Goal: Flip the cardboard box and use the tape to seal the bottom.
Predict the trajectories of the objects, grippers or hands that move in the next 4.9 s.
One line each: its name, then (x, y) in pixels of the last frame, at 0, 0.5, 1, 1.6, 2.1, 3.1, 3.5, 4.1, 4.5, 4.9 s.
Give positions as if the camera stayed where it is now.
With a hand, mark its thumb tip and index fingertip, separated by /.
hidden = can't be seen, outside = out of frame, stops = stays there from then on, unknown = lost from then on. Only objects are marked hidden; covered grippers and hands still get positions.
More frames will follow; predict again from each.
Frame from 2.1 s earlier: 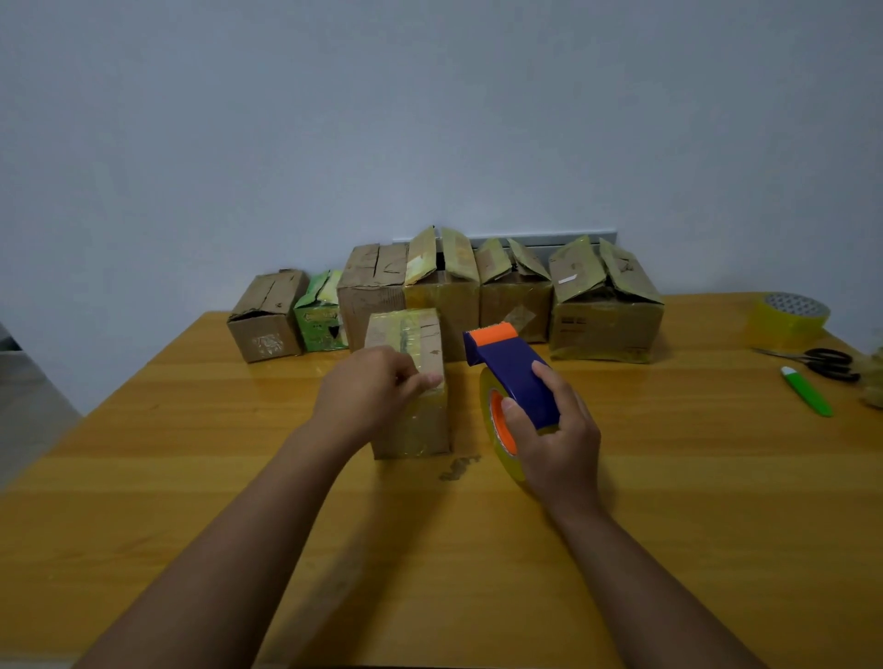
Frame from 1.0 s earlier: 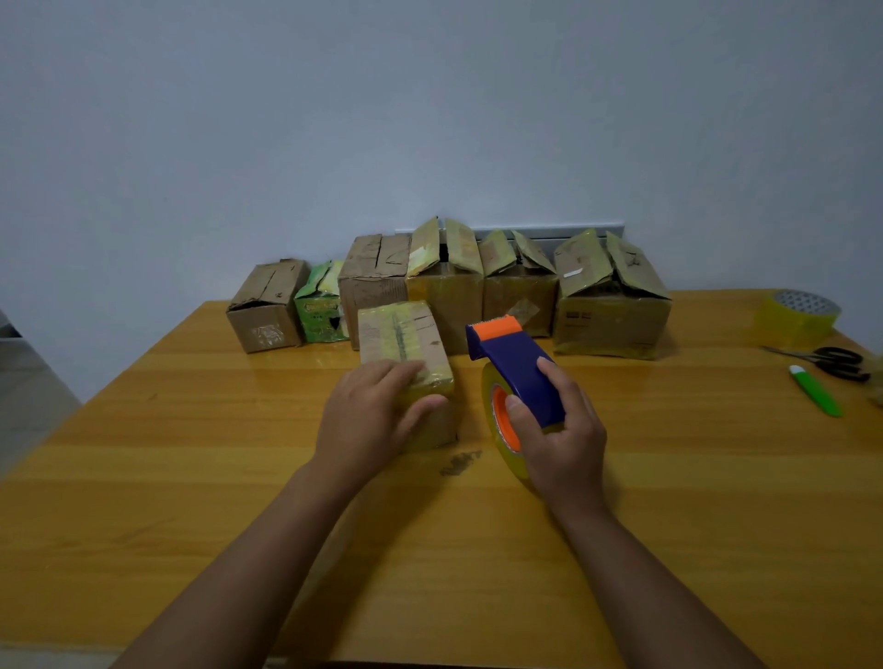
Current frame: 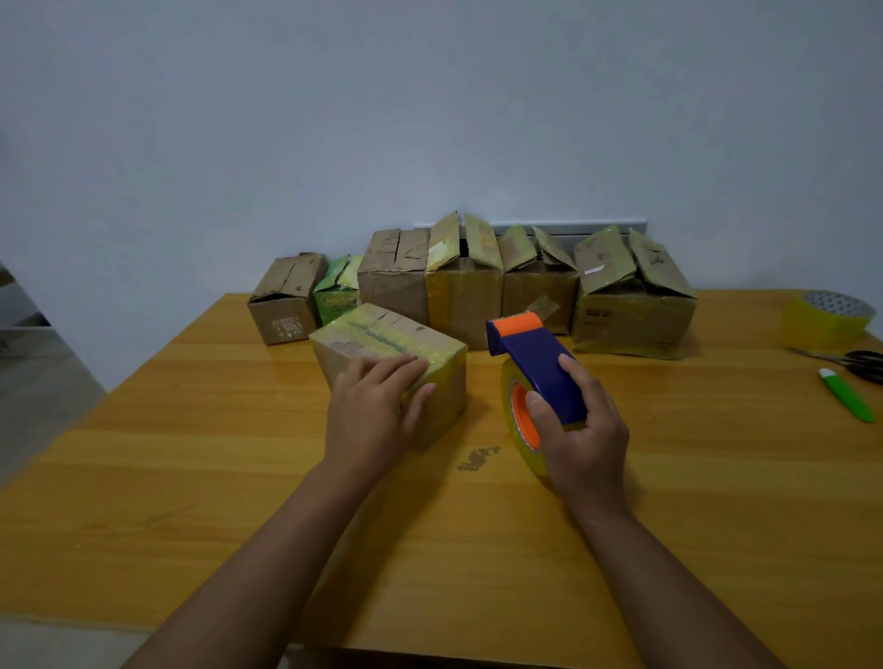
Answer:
small taped cardboard box: (392, 370) (374, 378) (371, 379) (365, 379) (369, 384) (444, 388) (453, 378) (444, 387) stops
blue and orange tape dispenser: (535, 388) (533, 389) (536, 387) (535, 389) (534, 390) (562, 374) (589, 361) (563, 377) (556, 384) (602, 397)
left hand: (433, 384)/(421, 360) (447, 390)/(427, 364) (449, 377)/(438, 358) (445, 381)/(431, 372) (403, 401)/(407, 344) (463, 420)/(453, 359) (468, 406)/(458, 344) (465, 321)/(477, 337) (439, 328)/(455, 335) (398, 319)/(400, 334)
right hand: (535, 395)/(561, 353) (530, 401)/(561, 355) (533, 400)/(563, 356) (533, 399)/(563, 355) (533, 400)/(563, 356) (577, 380)/(598, 336) (630, 354)/(629, 309) (619, 366)/(594, 313) (600, 372)/(574, 321) (643, 374)/(606, 325)

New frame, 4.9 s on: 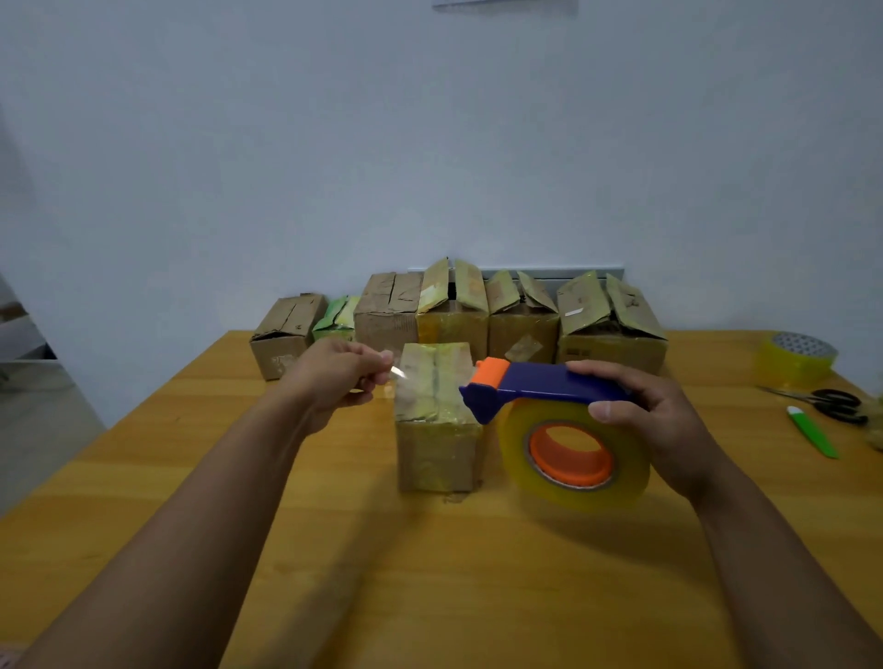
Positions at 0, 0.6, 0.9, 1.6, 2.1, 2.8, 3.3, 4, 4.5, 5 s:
small taped cardboard box: (439, 417) (439, 417) (439, 417) (439, 417) (439, 417) (425, 413) (425, 410) (420, 405) (412, 405) (397, 400)
blue and orange tape dispenser: (566, 432) (514, 431) (529, 441) (554, 451) (554, 455) (540, 468) (540, 468) (539, 472) (529, 466) (510, 420)
left hand: (387, 359)/(388, 372) (356, 378)/(358, 390) (360, 375)/(363, 389) (373, 394)/(377, 409) (378, 400)/(374, 411) (421, 451)/(420, 402) (449, 447)/(441, 412) (430, 441)/(429, 413) (412, 439)/(428, 406) (451, 439)/(431, 414)
right hand: (599, 411)/(569, 366) (544, 406)/(525, 371) (562, 423)/(537, 374) (580, 436)/(553, 386) (578, 438)/(547, 392) (567, 454)/(539, 408) (564, 456)/(543, 410) (551, 468)/(534, 416) (514, 426)/(506, 404) (510, 403)/(532, 371)

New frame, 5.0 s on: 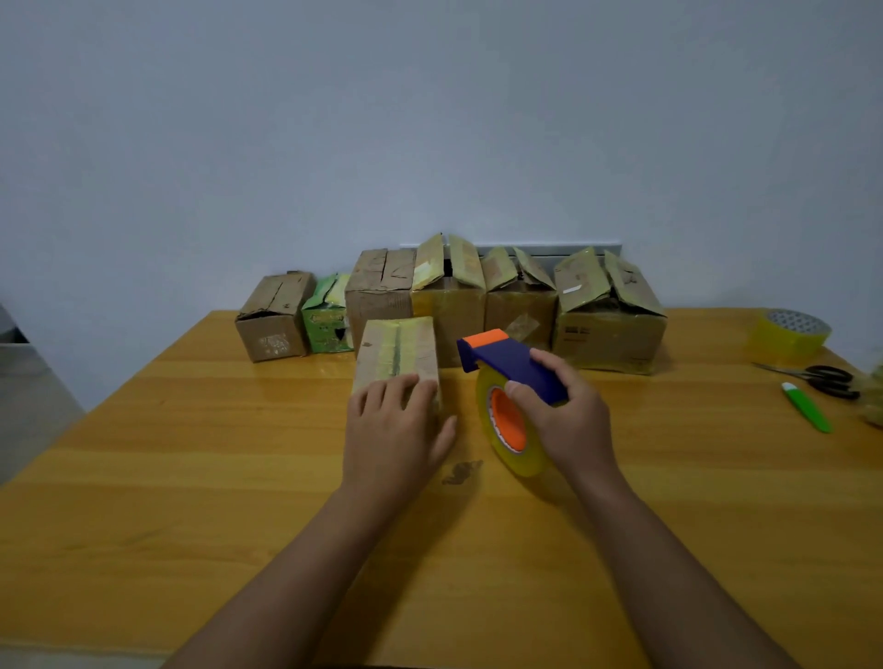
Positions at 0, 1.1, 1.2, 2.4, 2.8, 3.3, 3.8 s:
left hand: (451, 419)/(429, 394) (443, 383)/(434, 379) (444, 381)/(434, 374) (424, 403)/(425, 383) (437, 407)/(424, 391) (447, 409)/(424, 390) (448, 398)/(421, 399)
right hand: (512, 381)/(534, 348) (505, 416)/(533, 373) stops

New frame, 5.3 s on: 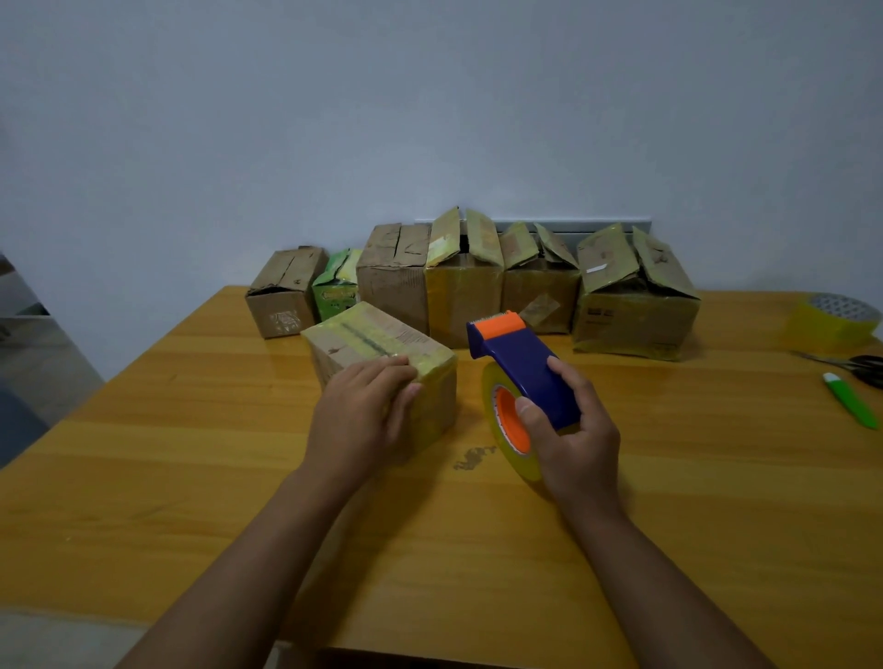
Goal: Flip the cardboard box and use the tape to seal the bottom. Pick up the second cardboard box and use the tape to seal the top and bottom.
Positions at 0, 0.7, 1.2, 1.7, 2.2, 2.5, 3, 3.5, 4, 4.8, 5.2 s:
small taped cardboard box: (384, 374) (382, 376) (364, 386) (396, 374) (416, 372) (414, 377) (400, 380) (389, 373) (418, 373) (720, 368) (802, 293)
blue and orange tape dispenser: (523, 390) (522, 390) (522, 390) (522, 389) (524, 390) (525, 389) (537, 387) (537, 387) (535, 385) outside outside
left hand: (419, 386)/(416, 376) (409, 406)/(417, 360) (438, 390)/(424, 368) (431, 384)/(428, 367) (428, 398)/(434, 367) (408, 393)/(419, 373) (368, 383)/(384, 365) (464, 374)/(442, 349) (420, 388)/(419, 383) (750, 364)/(729, 357) (856, 282)/(819, 284)
right hand: (527, 403)/(554, 356) (528, 403)/(554, 355) (528, 401)/(554, 355) (525, 402)/(554, 353) (526, 402)/(554, 359) (528, 403)/(556, 358) (540, 395)/(571, 354) (538, 394)/(572, 353) (535, 396)/(568, 353) outside outside

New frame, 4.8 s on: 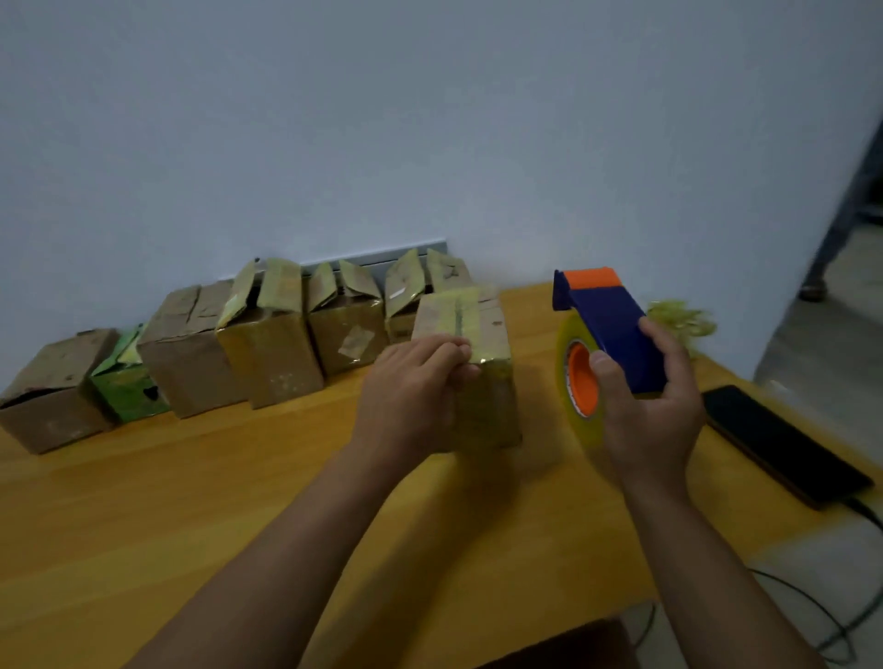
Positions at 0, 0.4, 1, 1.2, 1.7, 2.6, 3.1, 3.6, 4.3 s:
small taped cardboard box: (465, 367) (526, 288) (501, 291) (498, 287) (489, 285) stops
blue and orange tape dispenser: (604, 350) (655, 337) (591, 302) (577, 314) (562, 328) (564, 372) (406, 423) (374, 375) (246, 348)
wide cardboard box with small white sticker: (421, 283) (421, 283) (421, 283) (421, 283) (433, 295) (430, 387) (209, 519) (207, 487) (234, 476)
left hand: (467, 362)/(460, 359) (546, 275)/(530, 279) (518, 285)/(510, 280) (504, 287)/(503, 282) (474, 316)/(457, 264) (481, 414)/(467, 376) (316, 468)/(289, 430) (316, 487)/(301, 430) (223, 421)/(249, 425)
right hand: (605, 354)/(646, 316) (650, 339)/(694, 306) (586, 312)/(621, 283) (571, 324)/(602, 297) (558, 341)/(585, 313) (560, 378)/(595, 340) (398, 423)/(438, 375) (374, 363)/(398, 315) (260, 320)/(266, 287)

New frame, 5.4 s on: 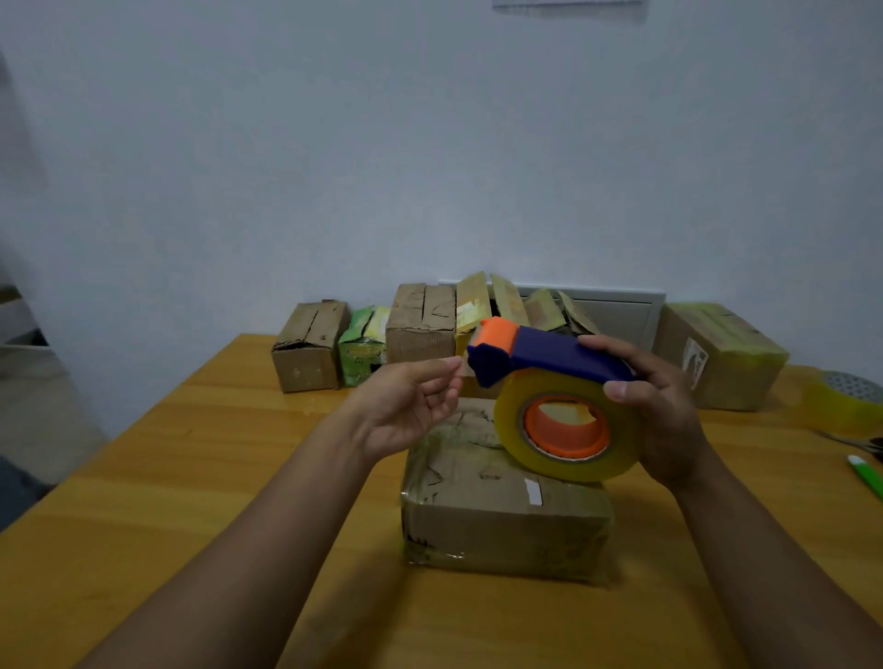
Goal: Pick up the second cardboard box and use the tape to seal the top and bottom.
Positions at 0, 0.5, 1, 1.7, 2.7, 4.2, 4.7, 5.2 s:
blue and orange tape dispenser: (560, 400) (555, 413) (549, 413) (541, 392) (555, 410) (551, 416) (536, 408) (534, 409)
left hand: (460, 369)/(472, 367) (449, 395)/(460, 399) (443, 379)/(459, 390) (419, 362)/(422, 369) (386, 435)/(388, 438) (406, 436)/(431, 445) (427, 443)/(412, 401) (430, 448)/(428, 400)
right hand: (612, 388)/(581, 340) (595, 396)/(563, 344) (575, 383)/(548, 346) (555, 361)/(536, 321) (550, 373)/(526, 345) (542, 383)/(520, 350) (526, 367)/(515, 337) (523, 376)/(506, 342)

